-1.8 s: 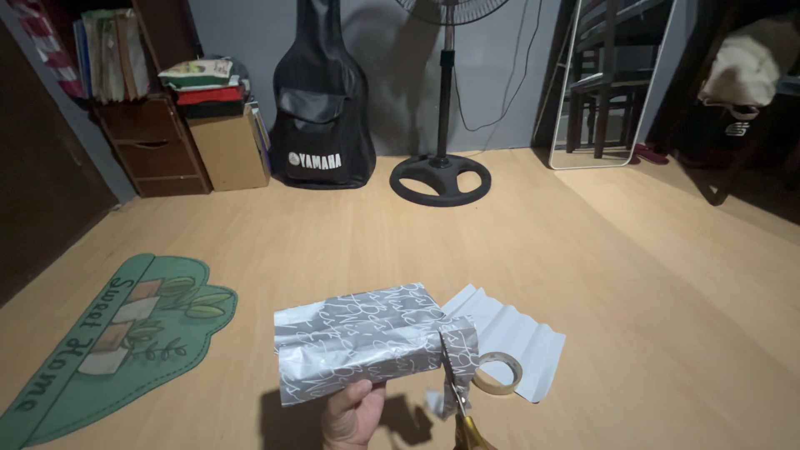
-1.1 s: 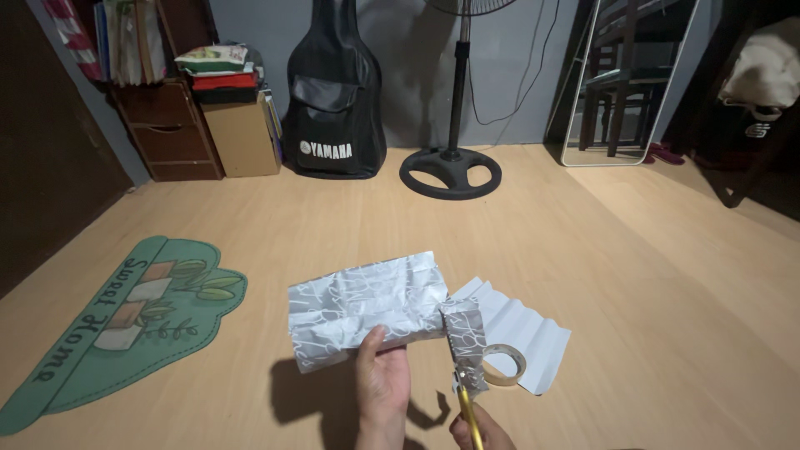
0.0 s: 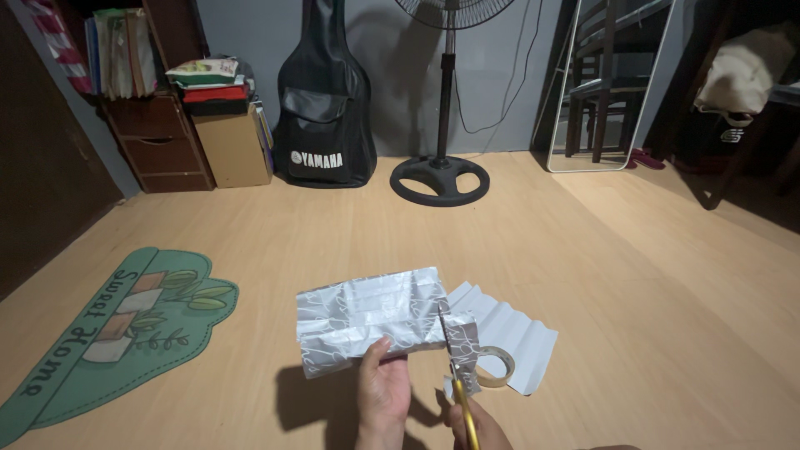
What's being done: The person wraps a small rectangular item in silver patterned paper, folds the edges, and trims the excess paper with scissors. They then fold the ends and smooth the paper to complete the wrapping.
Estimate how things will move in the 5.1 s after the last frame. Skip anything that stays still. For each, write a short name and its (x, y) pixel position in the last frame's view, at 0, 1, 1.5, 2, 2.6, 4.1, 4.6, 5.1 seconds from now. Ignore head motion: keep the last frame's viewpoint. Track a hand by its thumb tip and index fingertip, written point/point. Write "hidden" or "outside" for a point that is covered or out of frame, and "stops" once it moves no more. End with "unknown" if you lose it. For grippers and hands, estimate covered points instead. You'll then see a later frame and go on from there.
small box wrapped in silver patterned paper: (371, 320) (378, 337) (385, 341) (388, 344) (379, 350) (396, 372) (403, 390) (403, 390)
gold-handled scissors: (456, 379) (452, 380) (457, 370) (455, 368) (460, 374) (460, 408) (445, 386) (445, 386)
strip of silver wrapping paper: (462, 350) (436, 404) (436, 404) (436, 404) (436, 404) (494, 390) stops
left hand: (383, 342)/(377, 321) (389, 358)/(379, 335) (396, 365)/(391, 346) (396, 368)/(395, 363) (385, 371)/(387, 364) (370, 366)/(387, 365) (377, 381)/(387, 384) (381, 403)/(374, 427)
right hand: (454, 409)/(446, 401) (456, 397)/(456, 419) (459, 382)/(460, 413) (463, 376)/(462, 415) (468, 382)/(472, 425) (472, 425)/(479, 416) (437, 410)/(441, 408) (443, 426)/(437, 430)

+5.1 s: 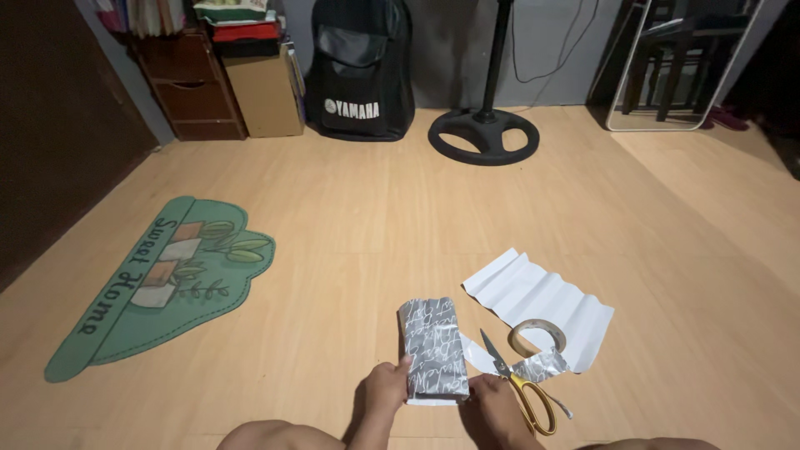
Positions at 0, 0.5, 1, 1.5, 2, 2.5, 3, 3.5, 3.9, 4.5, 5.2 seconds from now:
small box wrapped in silver patterned paper: (432, 350) (425, 349) (428, 343) (431, 339) (438, 342) (436, 341) (438, 334) (452, 315) (466, 318) (463, 323) (475, 324)
left hand: (410, 361)/(402, 383) (415, 380)/(410, 391) (419, 379)/(412, 385) (422, 368)/(420, 375) (416, 361)/(412, 373) (415, 377)/(411, 357) (406, 366)/(429, 329) (427, 341)/(426, 309) (443, 326)/(444, 298) (457, 327)/(450, 299) (447, 304)/(457, 298)
right hand: (472, 388)/(465, 390) (453, 376)/(452, 391) (450, 377)/(447, 386) (461, 362)/(454, 364) (469, 363)/(467, 369) (478, 368)/(472, 360) (462, 349)/(452, 331) (478, 342)/(471, 312) (489, 334)/(488, 302) (489, 319)/(490, 307) (510, 318)/(506, 308)

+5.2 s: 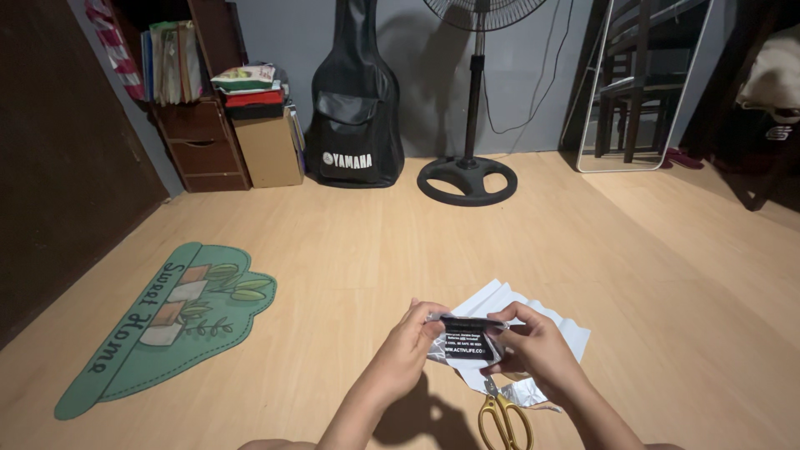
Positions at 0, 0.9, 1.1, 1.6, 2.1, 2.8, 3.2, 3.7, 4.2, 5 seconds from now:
small box wrapped in silver patterned paper: (465, 340) (457, 335) (459, 333) (455, 321) (456, 323) (445, 335) (433, 350) (421, 382) (422, 374) (421, 370)
left hand: (439, 321)/(448, 317) (428, 337)/(445, 315) (419, 325)/(427, 307) (430, 319)/(431, 327) (438, 327)/(438, 324) (435, 340)/(433, 331) (423, 361)/(419, 354) (415, 413)/(420, 390) (407, 412)/(417, 383) (412, 414)/(413, 394)
right hand: (497, 335)/(493, 326) (503, 339)/(492, 345) (507, 329)/(504, 336) (507, 332)/(489, 327) (493, 325)/(492, 311) (476, 342)/(473, 322) (465, 365)/(462, 342) (450, 408)/(448, 392) (448, 409)/(449, 393) (454, 402)/(451, 395)

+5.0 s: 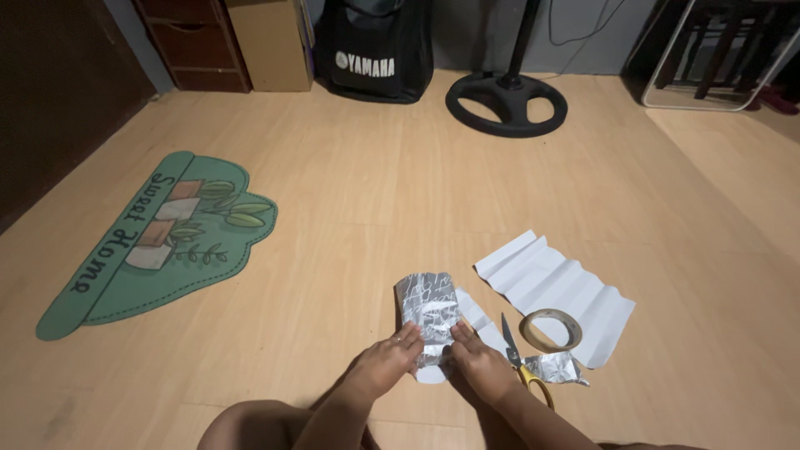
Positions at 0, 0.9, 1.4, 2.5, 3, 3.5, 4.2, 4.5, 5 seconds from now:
small box wrapped in silver patterned paper: (429, 319) (428, 316) (429, 315) (430, 296) stops
left hand: (414, 363)/(417, 343) (419, 367)/(419, 342) (417, 364)/(419, 341) (421, 337)/(424, 321) (423, 333)/(426, 318) (420, 334)/(429, 324) (415, 341)/(416, 337) (422, 349)/(417, 334) (415, 338)/(417, 332)
right hand: (461, 356)/(458, 349) (445, 371)/(450, 343) (459, 358)/(453, 349) (462, 338)/(456, 327) (461, 350)/(456, 337) (454, 356)/(449, 346) (451, 353)/(449, 338) (450, 350)/(450, 338) (444, 346)/(447, 332)

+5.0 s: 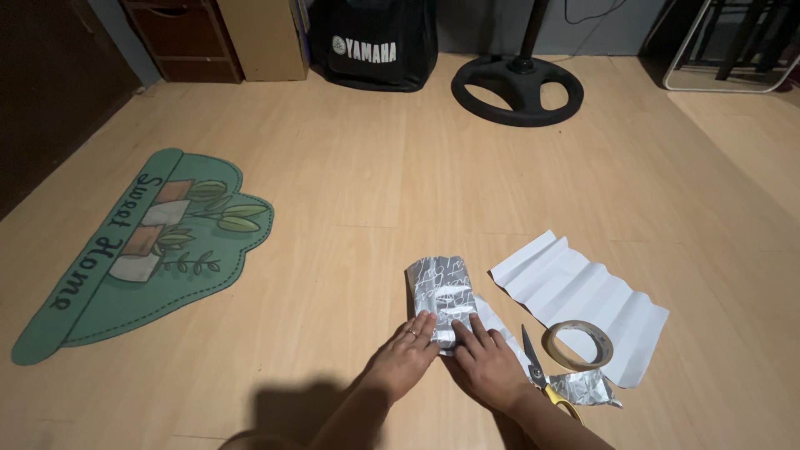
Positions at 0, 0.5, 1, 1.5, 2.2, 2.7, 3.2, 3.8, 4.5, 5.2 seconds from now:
small box wrapped in silver patterned paper: (442, 301) (441, 298) (438, 296) (440, 296) (440, 295) (439, 296) (474, 318) (471, 350) (465, 359) (466, 349)
left hand: (426, 354)/(428, 347) (432, 349)/(432, 343) (432, 342)/(439, 327) (438, 342)/(439, 327) (441, 339)/(432, 324) (440, 337)/(430, 319) (448, 332)/(429, 311) (449, 370)/(434, 331) (446, 373)/(432, 330) (448, 373)/(437, 339)
right hand: (459, 364)/(462, 348) (456, 348)/(458, 330) (458, 341)/(459, 319) (462, 341)/(462, 324) (462, 340)/(462, 315) (465, 335)/(461, 316) (483, 356)/(491, 320) (489, 368)/(510, 327) (489, 369)/(488, 328) (472, 387)/(479, 360)

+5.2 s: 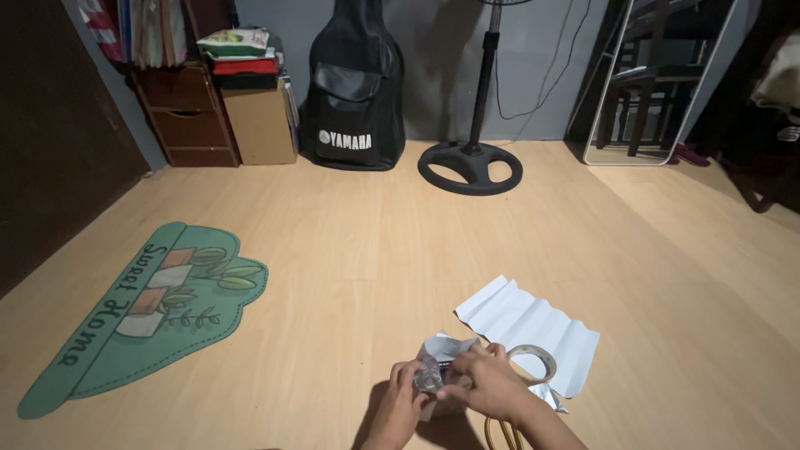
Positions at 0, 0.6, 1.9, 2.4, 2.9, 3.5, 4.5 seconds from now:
small box wrapped in silver patterned paper: (442, 369) (448, 372) (455, 372) (443, 370) (447, 377) (445, 384) (447, 388)
left hand: (430, 395)/(418, 364) (429, 405)/(426, 376) (440, 402)/(441, 374) (460, 404)/(455, 389) (455, 403)/(441, 384) (452, 392)/(435, 366) (441, 368)/(433, 360)
right hand: (448, 396)/(453, 375) (443, 405)/(450, 390) (472, 395)/(484, 354) (469, 398)/(465, 371) (467, 400)/(465, 381) (469, 401)/(469, 397) (466, 407)/(450, 380)

